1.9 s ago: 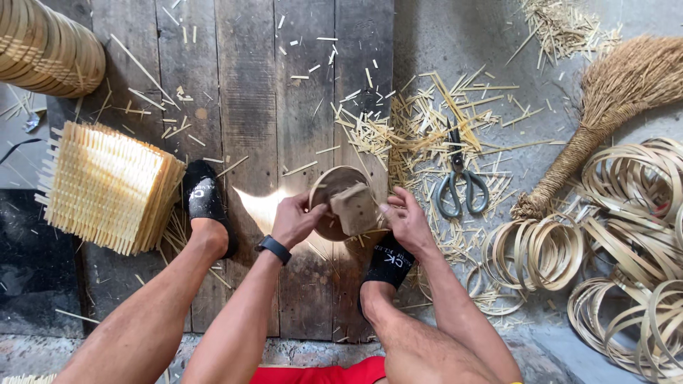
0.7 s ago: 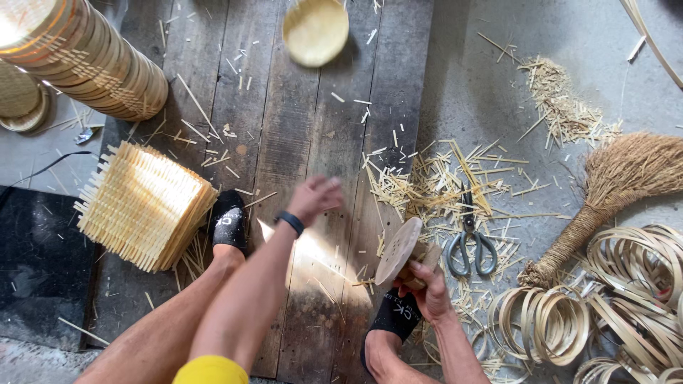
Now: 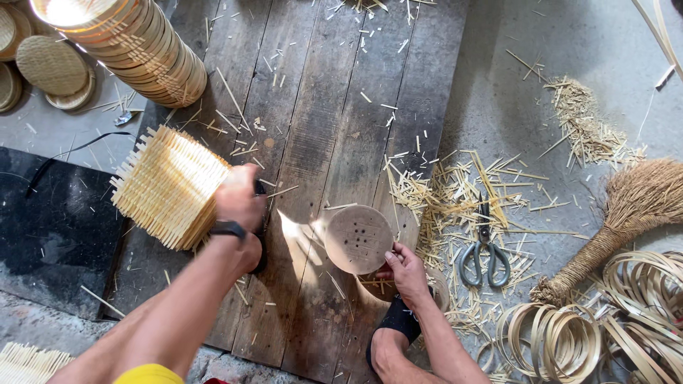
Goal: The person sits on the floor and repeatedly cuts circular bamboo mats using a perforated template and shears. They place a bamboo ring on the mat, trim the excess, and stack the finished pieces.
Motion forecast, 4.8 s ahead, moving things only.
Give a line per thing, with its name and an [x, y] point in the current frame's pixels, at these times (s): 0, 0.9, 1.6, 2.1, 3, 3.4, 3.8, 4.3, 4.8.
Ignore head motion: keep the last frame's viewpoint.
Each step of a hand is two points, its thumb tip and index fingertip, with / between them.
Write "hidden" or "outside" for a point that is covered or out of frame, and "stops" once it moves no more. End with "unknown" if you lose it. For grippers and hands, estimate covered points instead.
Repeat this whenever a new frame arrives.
woven bamboo mat: [171, 187] [231, 132] [360, 242] [361, 247] [365, 252] stops
thin bamboo ring: hidden hidden hidden hidden [464, 338] [485, 276] [433, 251] [427, 342] [427, 343]
left hand: [261, 196]/[254, 170] [209, 152]/[214, 151] [333, 232]/[322, 221] [325, 239]/[317, 229] [299, 230]/[291, 212] [438, 278]/[446, 262] [447, 277]/[446, 267] [418, 214]/[403, 272] [395, 216]/[390, 271]
right hand: [387, 254]/[383, 247] [411, 249]/[400, 249] [389, 251]/[392, 247] [385, 256]/[389, 252] [504, 365]/[506, 370] [501, 299]/[508, 305] [437, 283]/[452, 263] [412, 282]/[414, 268] [402, 272]/[405, 261]

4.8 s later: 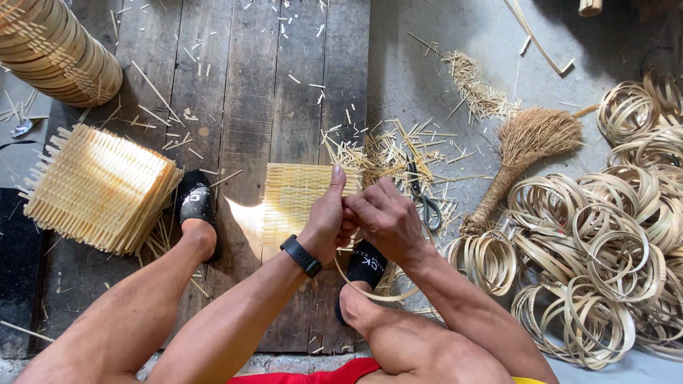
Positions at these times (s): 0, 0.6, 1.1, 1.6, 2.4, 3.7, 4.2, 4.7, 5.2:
woven bamboo mat: [304, 208] [304, 208] [304, 208] [304, 208] [304, 208] [304, 208] [311, 197] [319, 195] [317, 194]
thin bamboo ring: [376, 262] [345, 176] [331, 189] [328, 188] [312, 212] [315, 210] [318, 213] stops
left hand: [333, 167]/[336, 214] [288, 137]/[287, 164] [290, 151]/[293, 172] [282, 158]/[283, 179] [280, 204]/[275, 199] [282, 208]/[278, 203] [309, 180]/[310, 172] [314, 185]/[316, 179] [314, 186]/[315, 180]
right hand: [346, 208]/[347, 197] [411, 152]/[396, 179] [385, 150]/[384, 179] [376, 152]/[381, 180] [342, 208]/[347, 201] [346, 205]/[351, 201] [307, 251]/[307, 194] [297, 254]/[305, 206] [300, 238]/[301, 205]

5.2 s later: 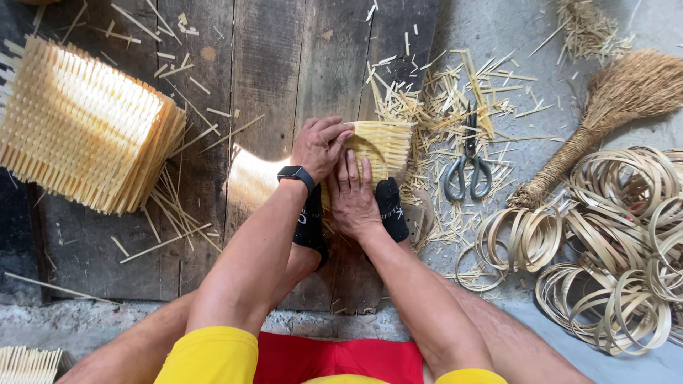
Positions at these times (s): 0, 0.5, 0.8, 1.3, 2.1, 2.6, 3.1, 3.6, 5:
round wooden template with block handle: hidden hidden hidden hidden hidden hidden [339, 181] [340, 172] [363, 173]
woven bamboo mat: [363, 162] [347, 180] [346, 180] [345, 181] [342, 179] [352, 173] [348, 196] [347, 175] [369, 171]
thin bamboo ring: [353, 173] [346, 183] [345, 181] [343, 183] [341, 180] [350, 170] hidden hidden hidden
large metal shears: [470, 158] [470, 158] [470, 158] [470, 158] [470, 158] [470, 158] [463, 153] [451, 180] [408, 171]
left hand: [350, 135]/[349, 126] [347, 137]/[343, 139] [346, 131]/[339, 135] [344, 136]/[335, 141] [315, 145]/[314, 151] [359, 153]/[349, 114] [318, 215]/[330, 205] [354, 185]/[333, 143] [363, 200]/[375, 156]
right hand: [328, 196]/[332, 159] [354, 140]/[357, 150] [353, 137]/[359, 151] [358, 128]/[364, 159] [320, 126]/[326, 143] [459, 146]/[469, 140] [446, 179]/[462, 168] [435, 198]/[439, 189] [413, 183]/[432, 179]

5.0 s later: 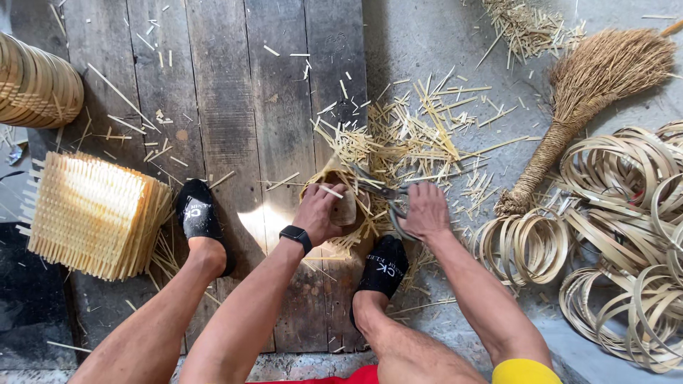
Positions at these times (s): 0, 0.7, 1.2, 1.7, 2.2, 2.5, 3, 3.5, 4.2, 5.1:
large metal shears: [390, 195] [398, 196] [397, 196] [397, 194] [397, 192] [403, 197] [396, 200] [400, 196] [391, 202] [388, 196]
left hand: [344, 231]/[346, 187] [342, 231]/[335, 177] [353, 221]/[324, 174] [346, 218]/[327, 173] [337, 226]/[343, 180] [332, 227]/[343, 182] [353, 222]/[335, 178] [351, 227]/[353, 186] [349, 233]/[352, 187] [357, 239]/[357, 193]
right hand: [397, 206]/[415, 198] [413, 199]/[419, 195] [415, 201]/[421, 193] [408, 203]/[423, 196] [402, 202]/[419, 194] [405, 210]/[427, 195] [406, 205]/[420, 200] [404, 204]/[425, 197] [412, 206]/[415, 202] [404, 203]/[415, 199]

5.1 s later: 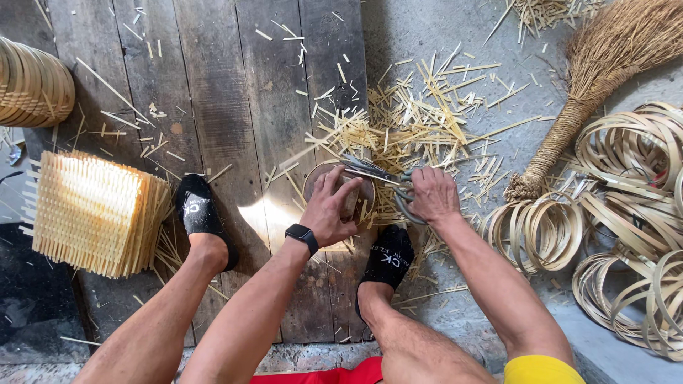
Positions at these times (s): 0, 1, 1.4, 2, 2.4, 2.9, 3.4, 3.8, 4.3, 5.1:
round wooden template with block handle: [341, 194] [353, 218] [358, 221] [350, 215] [344, 214] [344, 215] [344, 213] [342, 203] stops
woven bamboo mat: [341, 195] [358, 197] [361, 202] [348, 196] [340, 199] [343, 195] [342, 193] [339, 188] [328, 191] [326, 203]
thin bamboo ring: hidden [358, 197] [361, 202] [348, 196] [340, 199] [343, 195] [342, 193] [339, 188] [328, 191] [326, 203]
large metal shears: [393, 182] [436, 166] stops
left hand: [360, 228]/[360, 181] [345, 205]/[349, 186] [348, 210]/[350, 195] [341, 203]/[344, 189] [332, 210]/[332, 186] [335, 204]/[337, 190] [335, 199]/[337, 185] [329, 195]/[327, 181] [312, 180]/[322, 170] [331, 174]/[329, 162]
right hand: [410, 189]/[421, 184] [374, 205]/[371, 185] [378, 210]/[376, 193] [359, 202]/[361, 190] [371, 201]/[366, 186] [357, 203]/[356, 190] [357, 200]/[357, 188] [350, 210]/[377, 170] [320, 234]/[356, 184] [332, 220]/[357, 177]

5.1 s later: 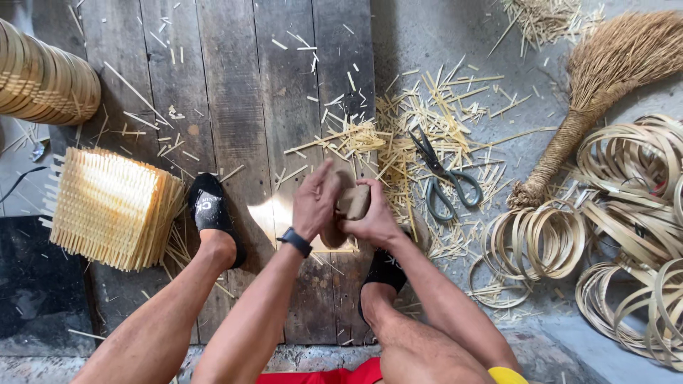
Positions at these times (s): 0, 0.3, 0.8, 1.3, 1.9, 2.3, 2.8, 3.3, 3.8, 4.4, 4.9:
round wooden template with block handle: [347, 205] hidden hidden hidden hidden hidden hidden [352, 187] [347, 208] [405, 204] [367, 198]
woven bamboo mat: [333, 206] [349, 214] [346, 211] [347, 213] [350, 212] [345, 209] [347, 209] [342, 201] [331, 210] [298, 216] outside
thin bamboo ring: [333, 206] [349, 214] [346, 211] [347, 213] [350, 212] [345, 209] [347, 209] [342, 201] [331, 210] [298, 216] outside
left hand: [339, 177]/[337, 166] [339, 190]/[337, 189] [346, 203]/[340, 177] [345, 203]/[339, 176] [339, 192]/[342, 176] [339, 206]/[324, 188] [338, 200]/[326, 187] [301, 173]/[310, 172] [320, 192]/[325, 176] [275, 205]/[274, 207] [341, 183]/[351, 190]
right hand: [339, 222]/[363, 182] [389, 174]/[369, 191] [350, 220]/[362, 181] [351, 217]/[362, 183] [363, 203]/[367, 179] [350, 218]/[358, 169] [343, 214]/[346, 168] [367, 217]/[372, 202] [344, 213]/[371, 185] [423, 202]/[413, 193] [396, 191]/[372, 184]

